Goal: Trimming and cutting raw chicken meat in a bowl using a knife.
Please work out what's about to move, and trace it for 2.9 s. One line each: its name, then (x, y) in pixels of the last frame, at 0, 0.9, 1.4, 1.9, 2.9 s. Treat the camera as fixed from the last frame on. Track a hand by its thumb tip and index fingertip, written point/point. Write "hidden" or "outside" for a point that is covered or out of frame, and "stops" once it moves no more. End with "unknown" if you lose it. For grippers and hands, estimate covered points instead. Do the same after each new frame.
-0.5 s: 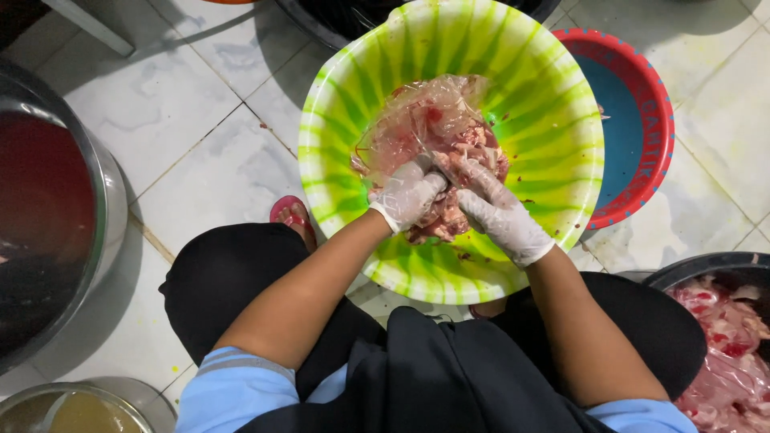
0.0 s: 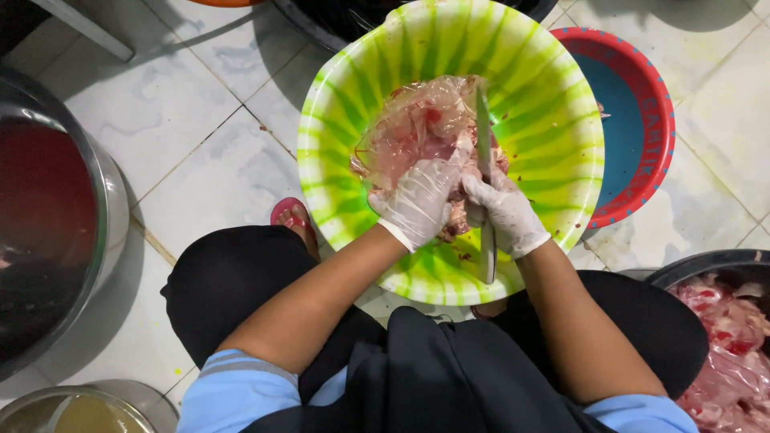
kitchen knife with pale handle: (486, 183) (501, 197) (525, 176) (517, 183) (535, 183)
raw chicken piece: (464, 162) (454, 163) (451, 165) outside hidden
left hand: (449, 203)/(463, 159) (453, 195)/(448, 156) (440, 187)/(447, 156) (466, 20)/(455, 47) (455, 214)/(451, 180)
right hand: (466, 177)/(467, 174) (520, 147)/(500, 130) (538, 134)/(515, 162) (531, 148)/(518, 162) (554, 144)/(532, 155)

